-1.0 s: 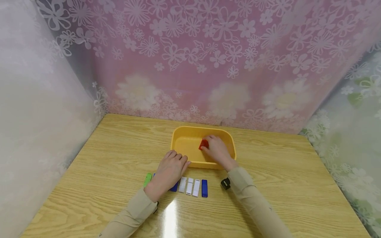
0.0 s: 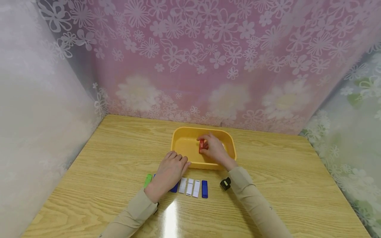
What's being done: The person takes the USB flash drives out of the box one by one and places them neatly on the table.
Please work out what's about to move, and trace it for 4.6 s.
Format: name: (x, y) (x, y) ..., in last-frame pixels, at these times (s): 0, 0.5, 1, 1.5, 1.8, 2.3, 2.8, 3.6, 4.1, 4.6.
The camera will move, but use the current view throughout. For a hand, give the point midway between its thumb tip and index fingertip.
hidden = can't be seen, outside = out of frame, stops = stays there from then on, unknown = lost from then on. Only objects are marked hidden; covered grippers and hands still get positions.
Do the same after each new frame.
red USB flash drive: (202, 146) (204, 147) (214, 156) (214, 181) (213, 188) stops
right hand: (202, 145) (207, 144) (216, 152) (216, 176) (214, 182) (214, 183) (215, 178) (220, 153) (212, 144) (208, 144)

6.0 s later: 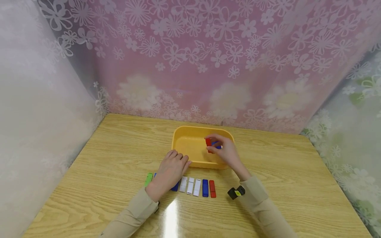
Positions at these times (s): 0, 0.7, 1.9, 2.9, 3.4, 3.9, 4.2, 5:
red USB flash drive: (209, 145) (222, 165) (219, 189) stops
right hand: (210, 143) (223, 162) (221, 184) (224, 158) (218, 145) (215, 144) (212, 144) (208, 142)

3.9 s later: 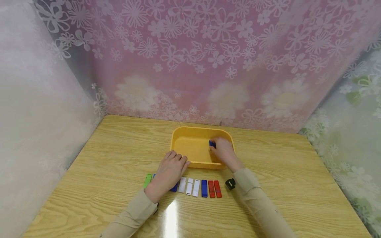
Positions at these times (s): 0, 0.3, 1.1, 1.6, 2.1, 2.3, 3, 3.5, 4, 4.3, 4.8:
rounded blue USB flash drive: (211, 143) (209, 145) (206, 143) (213, 145) (224, 155) (227, 161) (227, 187) (224, 188) stops
right hand: (214, 144) (211, 144) (207, 142) (214, 141) (226, 151) (229, 158) (228, 182) (226, 184) (230, 172) (231, 162) (226, 146)

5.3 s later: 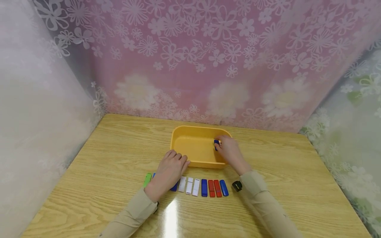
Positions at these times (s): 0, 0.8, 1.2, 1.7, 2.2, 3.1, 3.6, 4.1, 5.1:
dark blue USB flash drive: (217, 144) (213, 146) (213, 146) (212, 143) (215, 141) (232, 172) (231, 185) stops
right hand: (219, 141) (214, 145) (215, 146) (213, 140) (218, 137) (235, 167) (232, 181) (233, 183) (236, 157)

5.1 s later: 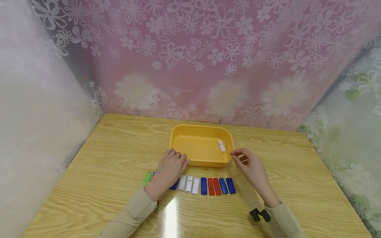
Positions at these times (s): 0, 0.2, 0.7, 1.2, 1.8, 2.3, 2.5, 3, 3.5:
white USB flash drive: (221, 145) (221, 145) hidden hidden (213, 148) (212, 142) (214, 140) (228, 146) hidden
right hand: (235, 155) (230, 147) (221, 145) (219, 146) (216, 149) (215, 141) (217, 138) (230, 143) unknown

